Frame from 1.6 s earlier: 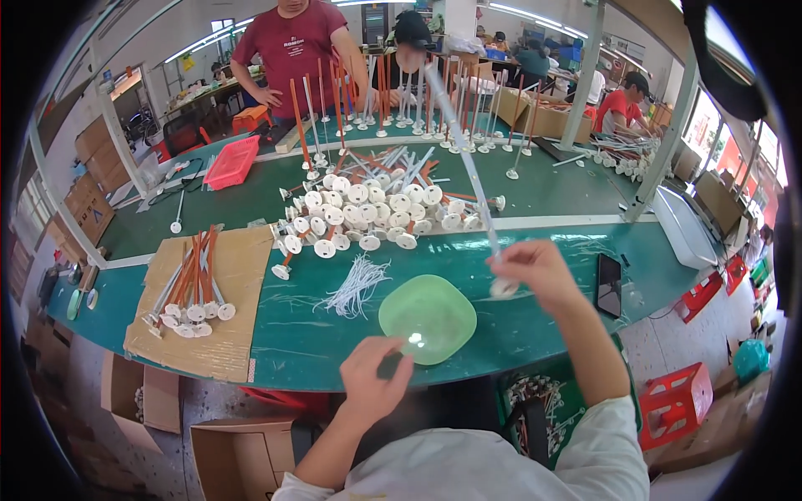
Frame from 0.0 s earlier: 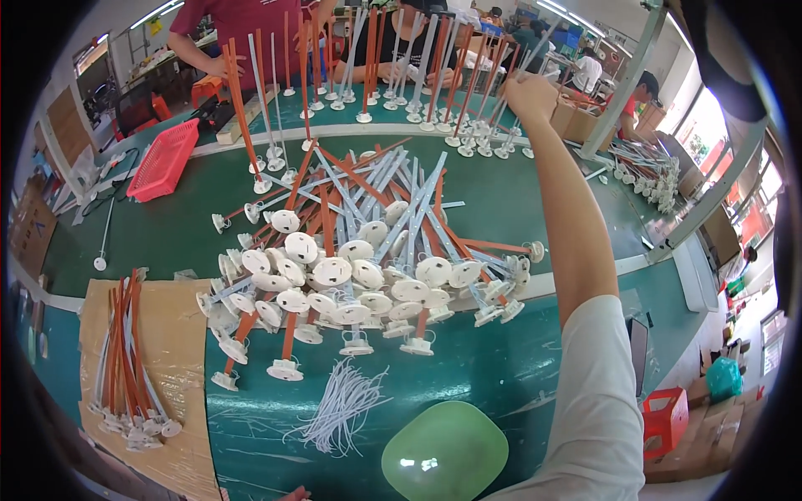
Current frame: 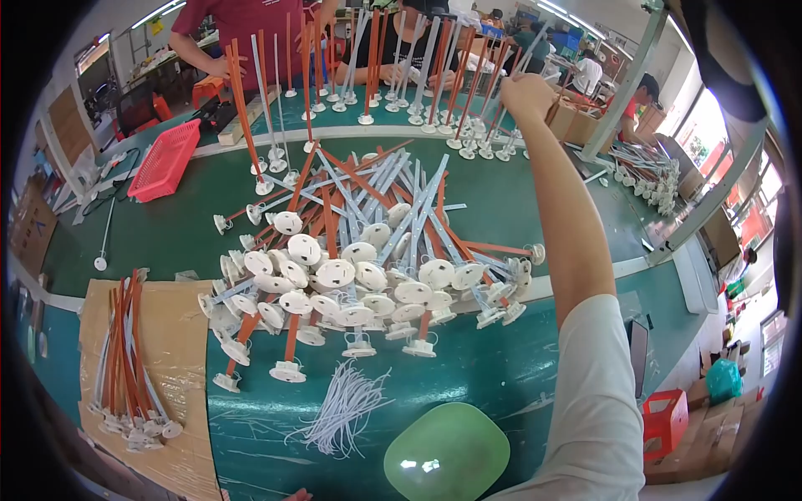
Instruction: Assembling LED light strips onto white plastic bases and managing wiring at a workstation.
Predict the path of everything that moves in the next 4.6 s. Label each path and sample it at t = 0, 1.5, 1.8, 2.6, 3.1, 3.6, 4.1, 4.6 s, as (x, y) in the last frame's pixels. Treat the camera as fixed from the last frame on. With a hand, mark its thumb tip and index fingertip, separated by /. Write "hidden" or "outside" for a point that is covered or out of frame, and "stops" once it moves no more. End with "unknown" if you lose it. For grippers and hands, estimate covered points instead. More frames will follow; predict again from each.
LED strip on white round base: (521, 73) (373, 65) (376, 66) (365, 62) hidden hidden hidden hidden
LED strip on white round base: hidden hidden hidden hidden (172, 442) (374, 487) outside outside
left hand: outside/(305, 498) outside outside outside outside/(290, 484) outside outside outside
right hand: (510, 84)/(513, 88) (365, 86)/(372, 83) (362, 89)/(369, 94) (344, 81)/(354, 83) (395, 179)/(396, 168) outside outside outside

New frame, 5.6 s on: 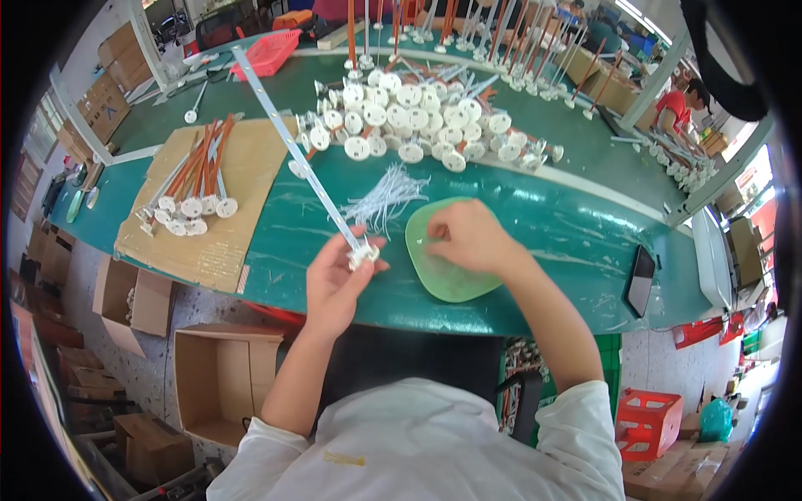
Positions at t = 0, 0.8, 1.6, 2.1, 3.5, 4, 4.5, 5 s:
LED strip on white round base: (301, 160) (302, 199) (393, 268) (396, 165) (487, 269) (430, 280) (366, 217) (620, 299)
left hand: (372, 261)/(365, 224) (403, 301)/(399, 265) (432, 297)/(450, 264) (452, 210)/(462, 195) (479, 363)/(515, 310) (492, 360)/(503, 294) (478, 325)/(472, 285) (488, 336)/(499, 307)
right hand: (442, 248)/(444, 236) (502, 277)/(503, 269) (461, 325)/(468, 322) (486, 316)/(496, 316) (491, 362)/(509, 357) (498, 348)/(512, 350) (490, 328)/(503, 315) (536, 326)/(533, 304)

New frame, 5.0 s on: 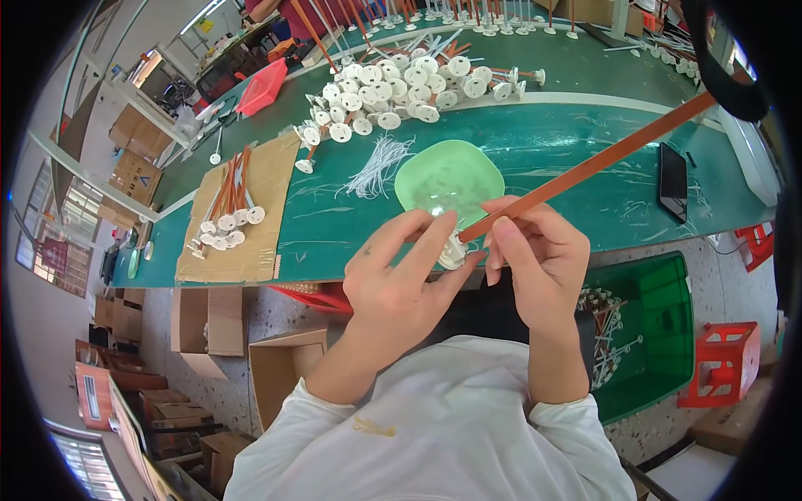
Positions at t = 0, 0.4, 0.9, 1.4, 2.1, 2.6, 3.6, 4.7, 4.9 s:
LED strip on white round base: (586, 168) (275, 105) (215, 204) (197, 206) (197, 206) hidden hidden hidden hidden
LED strip on white round base: hidden hidden hidden hidden (270, 61) (139, 185) (391, 198) (572, 186) (589, 220)
left hand: (469, 254)/(451, 215) (293, 197)/(272, 189) (222, 218)/(210, 223) (310, 218)/(288, 202) (319, 215)/(306, 207) (403, 247)/(400, 217) (436, 334)/(445, 254) (489, 257)/(478, 201) (492, 243)/(486, 191)
right hand: (499, 225)/(489, 203) (564, 196)/(563, 184) (565, 175)/(564, 171) (404, 63)/(399, 53) (379, 75)/(363, 65) (434, 217)/(433, 180) (451, 312)/(465, 305) (512, 233)/(508, 213) (507, 227)/(501, 208)

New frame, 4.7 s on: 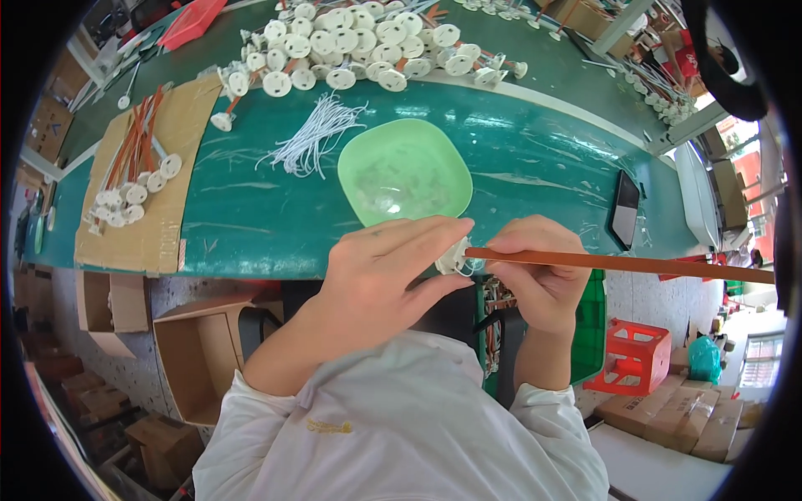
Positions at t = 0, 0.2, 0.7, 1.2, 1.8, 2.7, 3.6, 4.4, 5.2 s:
LED strip on white round base: (614, 263) (621, 307) (638, 246) (627, 46) (611, 52) (627, 51) stops
LED strip on white round base: hidden hidden hidden hidden hidden hidden (454, 23) (544, 177) (623, 340)
left hand: (465, 284)/(471, 222) (470, 268)/(480, 209) (460, 249)/(473, 180) (330, 245)/(313, 216) (338, 236)/(320, 225) (337, 245)/(323, 223) (340, 227)/(326, 217) (475, 344)/(493, 292) (452, 315)/(465, 291)
right hand: (497, 262)/(501, 242) (493, 254)/(497, 236) (486, 228)/(488, 214) (590, 78)/(592, 82) (588, 80)/(591, 83) (541, 40)/(545, 47) (467, 41)/(479, 43) (516, 253)/(517, 244) (487, 314)/(493, 295)

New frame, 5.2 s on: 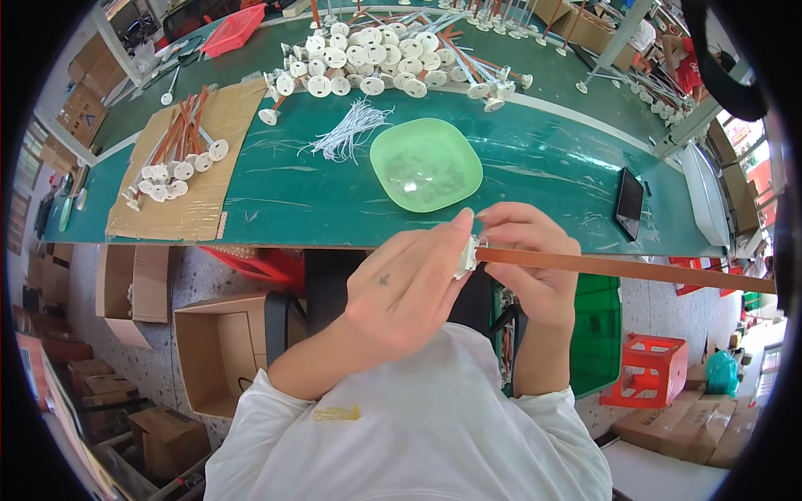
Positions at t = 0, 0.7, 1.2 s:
LED strip on white round base: (614, 268) (622, 217) (527, 105)
left hand: (461, 256)/(466, 210) (484, 291)/(483, 223) (470, 276)/(470, 225)
right hand: (492, 258)/(494, 233) (509, 263)/(507, 253) (500, 249)/(497, 244)

